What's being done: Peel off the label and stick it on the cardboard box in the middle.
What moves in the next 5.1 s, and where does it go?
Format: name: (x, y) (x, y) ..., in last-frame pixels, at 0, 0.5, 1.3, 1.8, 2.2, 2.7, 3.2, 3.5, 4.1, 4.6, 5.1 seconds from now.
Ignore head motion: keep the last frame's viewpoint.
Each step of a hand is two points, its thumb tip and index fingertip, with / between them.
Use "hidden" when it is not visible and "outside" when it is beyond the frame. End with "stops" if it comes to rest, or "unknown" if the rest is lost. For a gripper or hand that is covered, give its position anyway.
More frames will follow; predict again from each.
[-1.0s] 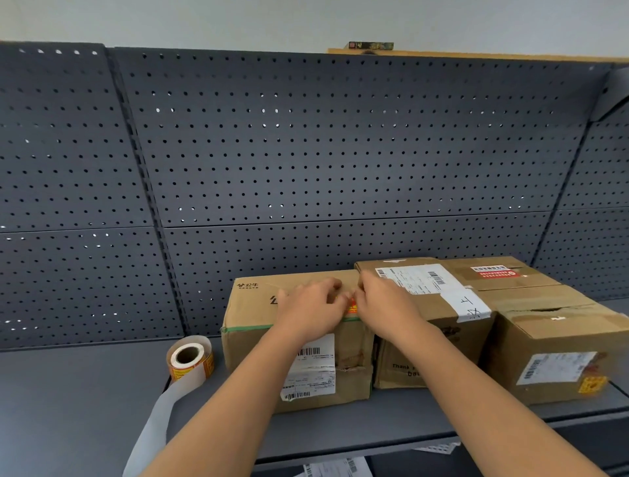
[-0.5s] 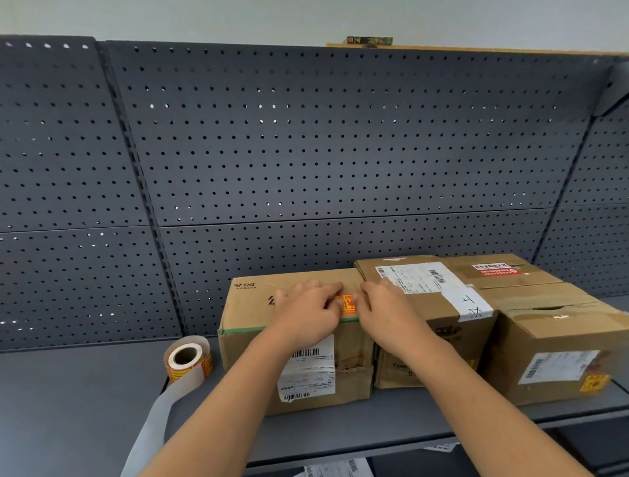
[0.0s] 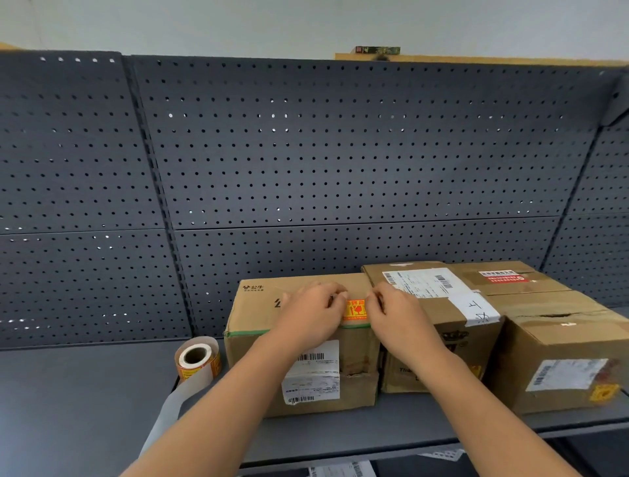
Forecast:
brown cardboard box printed 公牛照明: (303, 343) (303, 343) (292, 324) (294, 347) (293, 353) (293, 353) (291, 352) (281, 343) (326, 280) (435, 264) (449, 263)
left hand: (343, 288)/(346, 286) (312, 271)/(317, 268) (243, 307)/(241, 301) (244, 397)/(238, 341) (250, 388)/(226, 344) (223, 332)/(234, 343) (228, 335)/(245, 335) (211, 317)/(228, 327) (242, 246)/(265, 247) (375, 222)/(370, 221) (398, 220)/(394, 219)
right hand: (367, 291)/(369, 305) (373, 292)/(378, 314) (353, 304)/(353, 308) (348, 381)/(357, 337) (340, 391)/(363, 344) (360, 327)/(350, 329) (352, 328)/(338, 323) (345, 312)/(330, 309) (397, 237)/(381, 246) (512, 222)/(494, 236) (528, 221)/(513, 237)

